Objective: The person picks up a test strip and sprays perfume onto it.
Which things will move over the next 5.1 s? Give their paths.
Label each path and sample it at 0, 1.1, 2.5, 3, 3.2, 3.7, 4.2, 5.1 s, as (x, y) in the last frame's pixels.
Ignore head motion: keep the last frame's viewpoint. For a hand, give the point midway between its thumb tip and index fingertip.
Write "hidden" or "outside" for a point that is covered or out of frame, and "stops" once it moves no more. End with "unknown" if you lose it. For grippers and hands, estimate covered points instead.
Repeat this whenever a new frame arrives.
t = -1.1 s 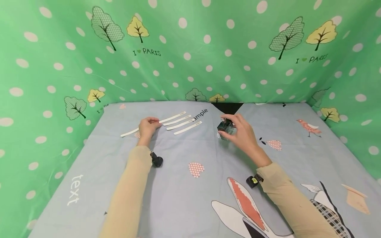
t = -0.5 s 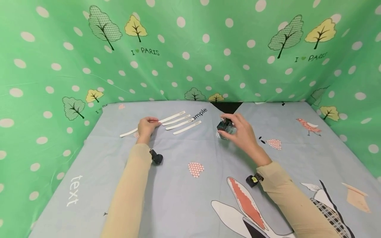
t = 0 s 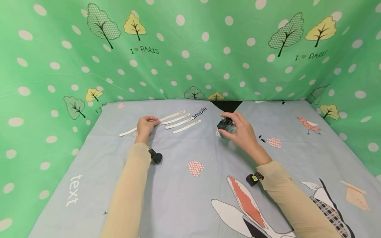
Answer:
white paper test strip: (171, 116) (168, 113) (172, 112) (175, 113) (177, 112) (180, 112) (183, 114) (191, 116)
left hand: (155, 120) (152, 119) (155, 119) (158, 118) (159, 118) (162, 118) (164, 120) (172, 121)

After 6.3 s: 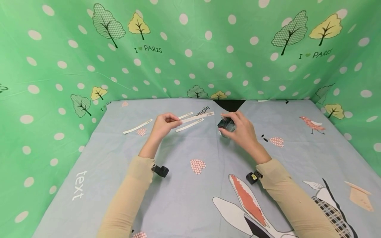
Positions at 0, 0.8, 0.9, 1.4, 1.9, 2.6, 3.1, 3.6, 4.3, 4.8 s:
white paper test strip: (197, 117) (192, 116) (191, 116) (189, 116) (186, 117) (180, 117) (175, 118) (168, 119) (154, 121) (147, 123)
left hand: (178, 122) (172, 120) (172, 120) (170, 121) (167, 122) (161, 123) (155, 124) (149, 126) (136, 129) (129, 131)

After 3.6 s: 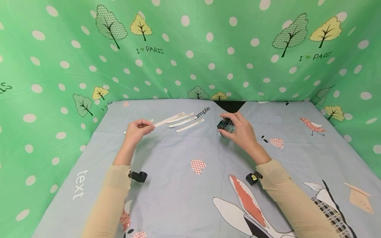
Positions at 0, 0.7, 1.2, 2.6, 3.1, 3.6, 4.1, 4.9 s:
white paper test strip: (168, 120) (155, 120) (148, 122) (143, 129) stops
left hand: (150, 126) (137, 129) (130, 130) (125, 137) (124, 137) (120, 137) (120, 134) (123, 127)

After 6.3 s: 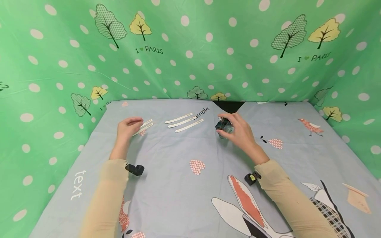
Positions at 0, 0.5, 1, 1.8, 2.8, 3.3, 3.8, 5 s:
left hand: (138, 121) (144, 120) (150, 120) (158, 120) (163, 122) (163, 122) (161, 123) (160, 120)

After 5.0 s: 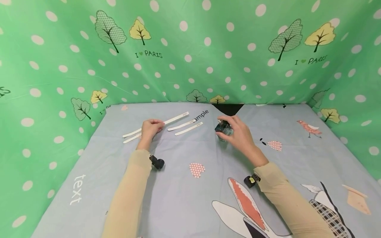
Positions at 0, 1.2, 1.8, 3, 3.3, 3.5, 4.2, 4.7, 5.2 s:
white paper test strip: (176, 118) (180, 116) (182, 117) (185, 118) (185, 118) (185, 118) (185, 120) (188, 122) (190, 122)
left hand: (160, 123) (164, 121) (165, 122) (167, 123) (167, 123) (167, 123) (167, 125) (169, 126) (171, 127)

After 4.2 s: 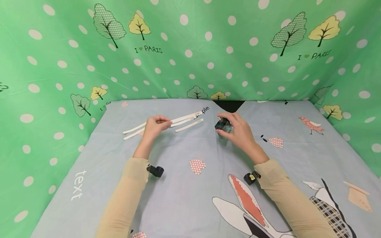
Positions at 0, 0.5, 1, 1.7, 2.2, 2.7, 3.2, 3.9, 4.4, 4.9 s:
white paper test strip: (186, 117) (188, 119) (190, 119) (194, 119) (193, 119) (189, 119) (185, 119) (177, 120) (171, 121) (162, 124)
left hand: (167, 122) (169, 123) (171, 123) (174, 124) (174, 124) (170, 123) (166, 124) (158, 125) (152, 127) (144, 130)

